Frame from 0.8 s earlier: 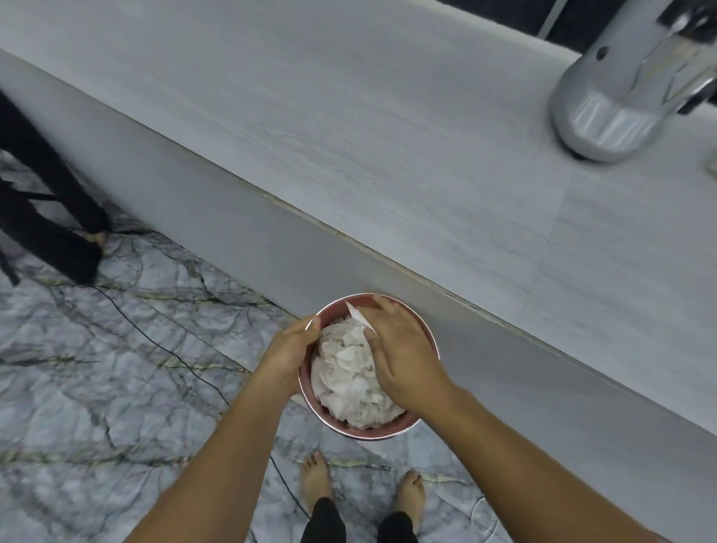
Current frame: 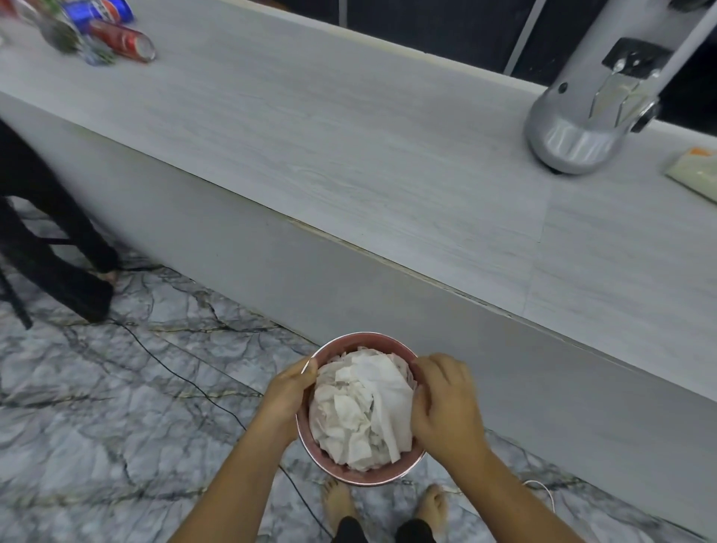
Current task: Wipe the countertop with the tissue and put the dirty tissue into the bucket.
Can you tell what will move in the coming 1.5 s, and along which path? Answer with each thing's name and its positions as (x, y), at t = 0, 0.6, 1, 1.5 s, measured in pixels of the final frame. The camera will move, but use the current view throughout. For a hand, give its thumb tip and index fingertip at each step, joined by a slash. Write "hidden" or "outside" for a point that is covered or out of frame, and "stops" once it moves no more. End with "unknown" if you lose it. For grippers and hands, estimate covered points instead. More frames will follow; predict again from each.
red bucket of used tissues: (363, 409) (360, 410) (357, 404) (355, 392)
white wiping tissue: (387, 394) (375, 398) (367, 395) (365, 386)
left hand: (317, 364)/(331, 360) (322, 384)/(340, 377) (327, 393)/(334, 388) (327, 378)/(332, 375)
right hand: (425, 394)/(412, 364) (409, 400)/(402, 404) (392, 405)/(388, 407) (388, 395)/(381, 390)

